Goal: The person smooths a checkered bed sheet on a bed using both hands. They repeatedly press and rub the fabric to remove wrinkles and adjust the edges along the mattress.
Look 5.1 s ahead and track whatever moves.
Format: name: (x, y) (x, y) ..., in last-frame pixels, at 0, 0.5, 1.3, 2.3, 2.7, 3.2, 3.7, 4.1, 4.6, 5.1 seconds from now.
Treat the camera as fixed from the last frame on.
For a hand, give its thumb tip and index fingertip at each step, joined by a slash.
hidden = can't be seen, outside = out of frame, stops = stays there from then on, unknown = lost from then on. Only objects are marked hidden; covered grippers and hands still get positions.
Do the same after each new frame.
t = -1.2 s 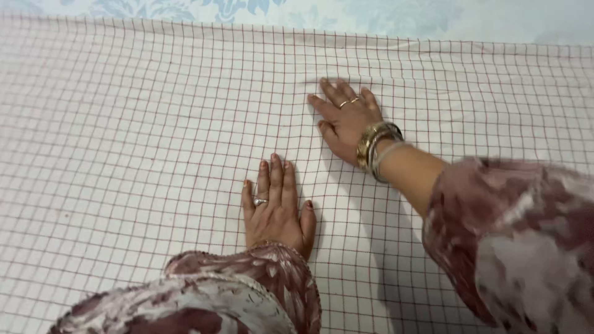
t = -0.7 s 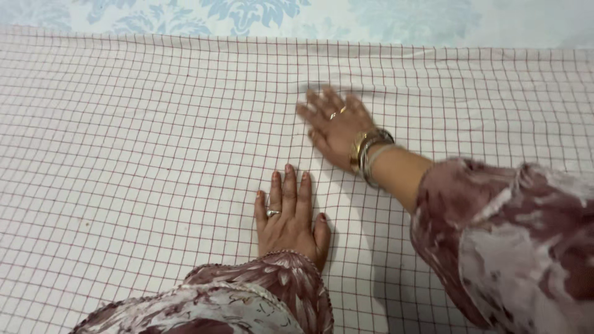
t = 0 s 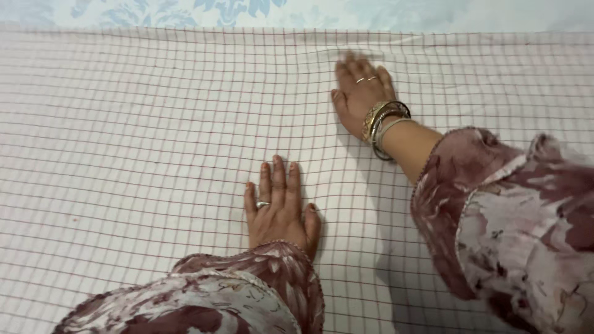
white bed sheet with red checks: (283, 186) (287, 177) (308, 168) (304, 159) (278, 167) (283, 169) (274, 193) (282, 260) (294, 307) (214, 230)
left hand: (307, 206)/(290, 163) (300, 198)/(279, 157) (280, 176)/(261, 141) (348, 212)/(333, 168) (333, 261)/(321, 216) (383, 310)/(370, 255) (365, 329)/(346, 279) outside outside/(447, 320) (352, 323)/(326, 274)
right hand: (334, 97)/(338, 66) (429, 110)/(437, 81) (502, 124)/(517, 98) (447, 199)/(460, 170) (520, 226)/(537, 198) (436, 281)/(436, 243) (565, 301)/(585, 269) outside/(511, 289) outside/(541, 301) (531, 261)/(554, 226)

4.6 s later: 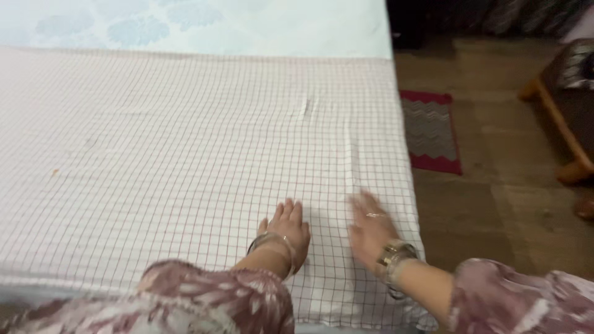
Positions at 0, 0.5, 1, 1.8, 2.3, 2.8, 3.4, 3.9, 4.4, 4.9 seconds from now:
white bed sheet with red checks: (200, 172) (170, 147) (145, 153) (157, 166) (158, 167) (160, 155) (164, 153) (166, 146) (172, 148) (171, 146)
left hand: (304, 227)/(297, 205) (242, 205)/(236, 186) (206, 163)/(203, 148) (196, 155)/(193, 134) (197, 159)/(197, 132) (200, 166)/(196, 134) (199, 162)/(195, 131) (193, 162)/(191, 130) (193, 161)/(190, 130) (189, 158)/(185, 128)
right hand: (359, 231)/(357, 201) (363, 186)/(381, 168) (278, 166)/(285, 147) (300, 132)/(317, 115) (272, 121)/(280, 103) (215, 130)/(214, 113) (221, 107)/(223, 87) (293, 86)/(304, 72) (314, 87)/(323, 74) (293, 134)/(299, 118)

